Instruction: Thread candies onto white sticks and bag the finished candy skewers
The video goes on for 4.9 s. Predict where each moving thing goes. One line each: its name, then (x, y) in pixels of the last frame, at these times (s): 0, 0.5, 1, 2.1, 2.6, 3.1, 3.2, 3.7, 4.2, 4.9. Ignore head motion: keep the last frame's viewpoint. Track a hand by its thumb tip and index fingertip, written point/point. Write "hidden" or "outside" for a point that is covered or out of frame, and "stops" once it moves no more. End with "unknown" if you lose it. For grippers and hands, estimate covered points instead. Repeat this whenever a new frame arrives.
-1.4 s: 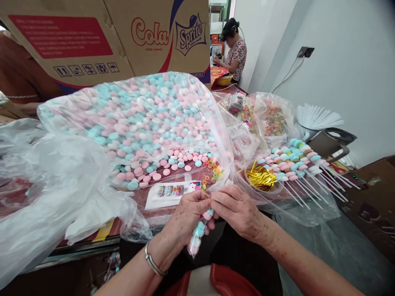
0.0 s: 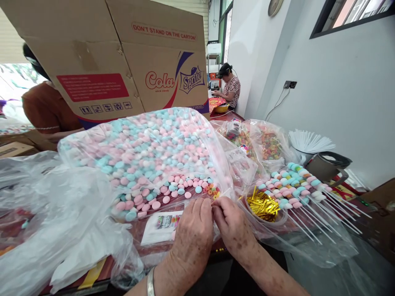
bagged blue and white candy skewer: (192, 244) (195, 215) (183, 254) outside hidden hidden hidden hidden hidden hidden
clear printed candy bag: (165, 224) (165, 224) (165, 224) (165, 224) (181, 223) (183, 219) (184, 216) (198, 218) (204, 242) (215, 234)
gold twist tie: (203, 220) (198, 209) (187, 215) hidden hidden hidden hidden hidden hidden hidden
left hand: (210, 215)/(219, 208) (182, 202)/(197, 215) (157, 201)/(184, 226) unknown
right hand: (216, 205)/(213, 211) (205, 209)/(200, 216) (194, 213)/(191, 222) (211, 248)/(201, 252) (212, 269)/(205, 278) (213, 255)/(205, 258) (216, 237)/(212, 227) (218, 217)/(214, 221) (228, 222)/(222, 226) (296, 206)/(293, 204)

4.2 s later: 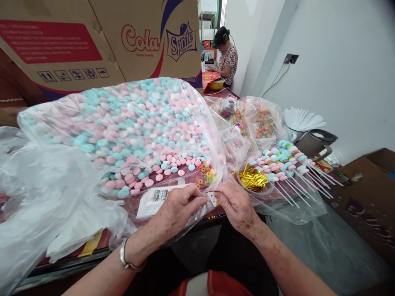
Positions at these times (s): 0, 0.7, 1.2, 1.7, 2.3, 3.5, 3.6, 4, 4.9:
pink candy skewer with blue tip: hidden hidden (298, 159) (234, 193) (227, 198) (201, 199) (201, 199) (182, 214) (184, 202)
clear printed candy bag: (196, 212) (208, 204) (193, 203) (180, 212) (180, 210) (171, 194) (170, 194) (149, 198) (156, 183)
left hand: (205, 197)/(200, 205) (204, 202)/(208, 207) (194, 199)/(196, 207) (188, 204)/(190, 215) (191, 200)/(190, 217) (197, 239)/(201, 241) (182, 226)/(184, 225) (159, 182)/(159, 185) (156, 177)/(169, 177)
right hand: (219, 194)/(213, 198) (282, 178)/(279, 176) (313, 182)/(309, 178) (265, 196)/(256, 192) (264, 199)/(254, 197) (230, 213)/(224, 216) (229, 213)/(223, 215) (212, 229)/(207, 234) (204, 227)/(199, 235)

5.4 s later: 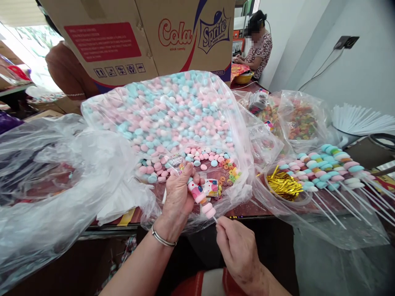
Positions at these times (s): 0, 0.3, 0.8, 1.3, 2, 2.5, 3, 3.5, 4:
pink candy skewer with blue tip: (201, 198) (201, 191) (202, 187) (197, 189) (199, 186) (199, 180) (216, 183) (190, 209) hidden
clear printed candy bag: (185, 174) (188, 172) (196, 179) (195, 187) (197, 185) (197, 179) (216, 181) (188, 210) hidden
left hand: (196, 165)/(191, 166) (204, 167)/(201, 174) (192, 170)/(203, 172) (195, 165)/(194, 172) (208, 175)/(207, 182) (219, 191)/(226, 198) (227, 205)/(228, 207) (232, 254)/(250, 261) (216, 211)/(218, 219)
right hand: (223, 226)/(217, 227) (217, 217)/(212, 228) (221, 211)/(217, 219) (220, 214)/(215, 222) (217, 216)/(214, 227) (217, 207)/(207, 200) (215, 202)/(213, 204) (216, 206)/(212, 213) (229, 217)/(226, 219)

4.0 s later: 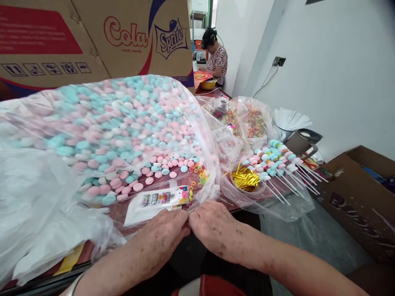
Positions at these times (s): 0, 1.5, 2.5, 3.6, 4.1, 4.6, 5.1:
pink candy skewer with blue tip: hidden (200, 229) (178, 236) hidden hidden (103, 221) outside
clear printed candy bag: hidden (199, 231) (175, 239) hidden hidden (103, 219) outside
gold twist tie: hidden (210, 194) hidden (195, 180) (178, 204) (117, 277) outside
left hand: (184, 223)/(188, 230) (211, 199)/(212, 210) (199, 231)/(204, 238) (191, 200)/(196, 194) (125, 228)/(172, 242) (120, 236)/(111, 228) outside
right hand: (199, 225)/(197, 228) (215, 194)/(211, 201) (206, 226)/(200, 224) (197, 184)/(195, 191) (181, 203)/(183, 212) (127, 280)/outside (181, 195)/(183, 201)

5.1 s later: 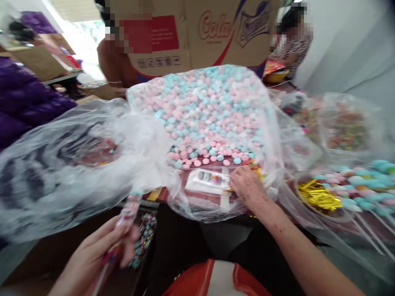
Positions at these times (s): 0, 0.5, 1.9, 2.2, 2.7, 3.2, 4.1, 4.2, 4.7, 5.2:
pink candy skewer with blue tip: (127, 218) (157, 189) (188, 172) (224, 181) (230, 188) (225, 174) (235, 175) (242, 179) hidden hidden
clear printed candy bag: (127, 216) (157, 188) (188, 170) (224, 181) (230, 188) (225, 174) (235, 175) (242, 179) hidden hidden
gold twist tie: (114, 253) (161, 217) (229, 188) (230, 182) (235, 174) (236, 176) (226, 189) (228, 188) (236, 185) hidden
left hand: (137, 226)/(138, 225) (161, 198)/(168, 195) (198, 175)/(192, 177) (223, 192)/(226, 195) (216, 197)/(220, 186) (216, 186)/(215, 199) (222, 187)/(219, 194) (226, 190)/(223, 197) (229, 206)/(229, 207) unknown
right hand: (234, 178)/(235, 184) (229, 182)/(228, 180) (232, 195)/(227, 198) (238, 188)/(230, 186) (241, 178)/(238, 179) (242, 180)/(238, 183) (230, 198)/(224, 195) (233, 202)/(225, 199) (237, 204)/(231, 206) (242, 197)/(236, 202)

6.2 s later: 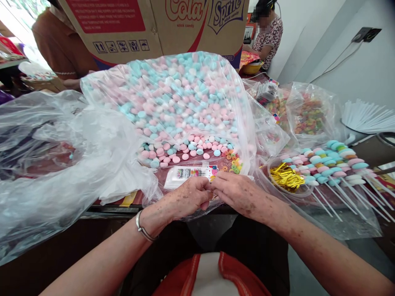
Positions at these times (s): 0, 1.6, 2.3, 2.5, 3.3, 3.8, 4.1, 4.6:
pink candy skewer with blue tip: hidden hidden (220, 197) (223, 200) (228, 223) (206, 183) (192, 208) (201, 179)
clear printed candy bag: hidden hidden (220, 197) (223, 200) (230, 224) (206, 183) (192, 210) (201, 179)
gold twist tie: hidden (207, 182) (210, 185) (209, 183) hidden hidden (202, 178) (198, 174)
right hand: (217, 190)/(215, 193) (213, 198)/(209, 203) (216, 189)/(218, 194) (217, 184)/(212, 187) (214, 214)/(218, 215) (209, 185)/(206, 193) (208, 181)/(205, 190) (203, 181)/(200, 189)

